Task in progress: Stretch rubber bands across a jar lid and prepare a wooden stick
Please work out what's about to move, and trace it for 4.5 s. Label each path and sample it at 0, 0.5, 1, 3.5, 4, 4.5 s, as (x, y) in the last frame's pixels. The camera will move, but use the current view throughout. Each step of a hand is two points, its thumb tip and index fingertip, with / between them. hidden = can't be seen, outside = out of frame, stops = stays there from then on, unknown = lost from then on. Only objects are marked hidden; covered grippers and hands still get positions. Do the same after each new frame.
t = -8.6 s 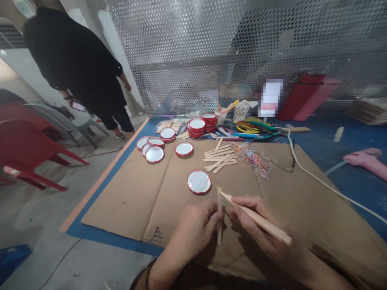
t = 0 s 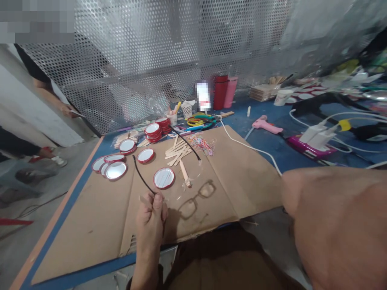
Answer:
flat wooden craft stick: hidden hidden hidden (144, 196) (157, 192) (168, 190)

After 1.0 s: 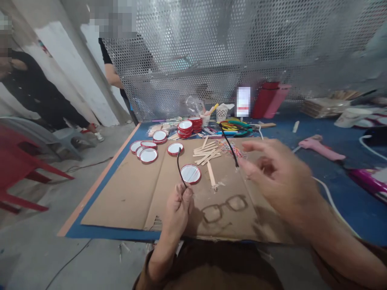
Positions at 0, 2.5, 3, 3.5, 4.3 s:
flat wooden craft stick: hidden (177, 185) (187, 185) (197, 186) (196, 197)
beige pen-shaped tool: (211, 174) (211, 174) (211, 174) (211, 174) (231, 163)
left hand: (189, 186)/(189, 200) (182, 184)/(188, 188) (192, 185)/(192, 189) (198, 187)/(201, 192) (198, 186)/(199, 192)

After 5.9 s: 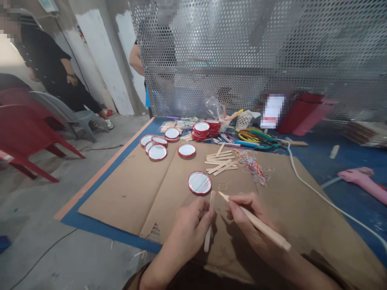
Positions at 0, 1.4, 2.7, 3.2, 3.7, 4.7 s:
flat wooden craft stick: (210, 222) (206, 210) hidden hidden hidden (213, 206)
beige pen-shaped tool: (254, 221) (240, 212) (263, 171) hidden hidden hidden
left hand: (212, 210)/(212, 218) (211, 203)/(213, 207) unknown
right hand: (230, 205)/(227, 206) (227, 207)/(220, 198) (255, 157)/(262, 164) (152, 183)/(152, 185) (194, 187)/(194, 189) (226, 143)/(228, 140)

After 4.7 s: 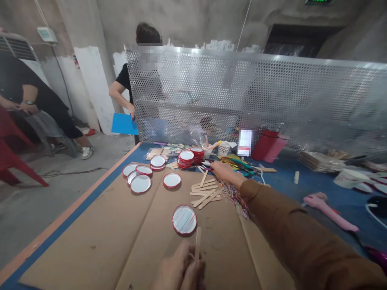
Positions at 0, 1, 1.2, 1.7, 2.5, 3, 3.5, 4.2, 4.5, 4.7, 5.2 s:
flat wooden craft stick: (198, 250) (204, 277) (202, 275) (203, 273) (204, 274) (204, 273) (204, 268) (204, 264) (203, 270) stops
purple pen-shaped tool: (207, 164) (243, 256) (250, 280) (246, 287) outside outside outside outside outside outside outside
left hand: (201, 257)/(202, 263) (204, 268)/(202, 282) (201, 265)/(199, 279) (202, 261)/(202, 278) (202, 264)/(205, 275) (202, 265)/(200, 282) (202, 266)/(198, 282) (203, 266)/(205, 279) (201, 265)/(200, 281) stops
right hand: (210, 171)/(211, 168) (229, 253)/(222, 242) (229, 261)/(226, 262) (227, 268)/(220, 260) (221, 270)/(218, 258) (229, 274)/(218, 259) (219, 276)/(217, 262) (222, 275)/(217, 268) (223, 273)/(219, 263) (223, 272)/(219, 260) (216, 271)/(215, 259)

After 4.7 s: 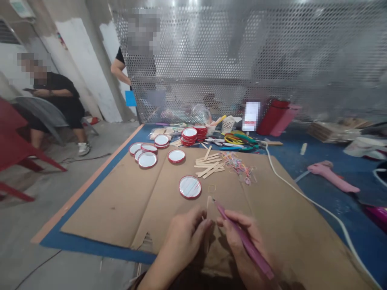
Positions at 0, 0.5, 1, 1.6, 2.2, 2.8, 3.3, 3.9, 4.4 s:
flat wooden craft stick: (209, 222) (209, 222) (209, 222) (209, 220) (208, 221) (208, 221) (208, 220) (209, 220) (198, 216)
left hand: (206, 220)/(206, 229) (207, 220)/(205, 231) (206, 220)/(206, 230) (206, 220)/(208, 229) (205, 220)/(206, 230) (206, 219)/(207, 229) (206, 219)/(209, 228) (206, 220)/(209, 227) (198, 210)/(198, 220)

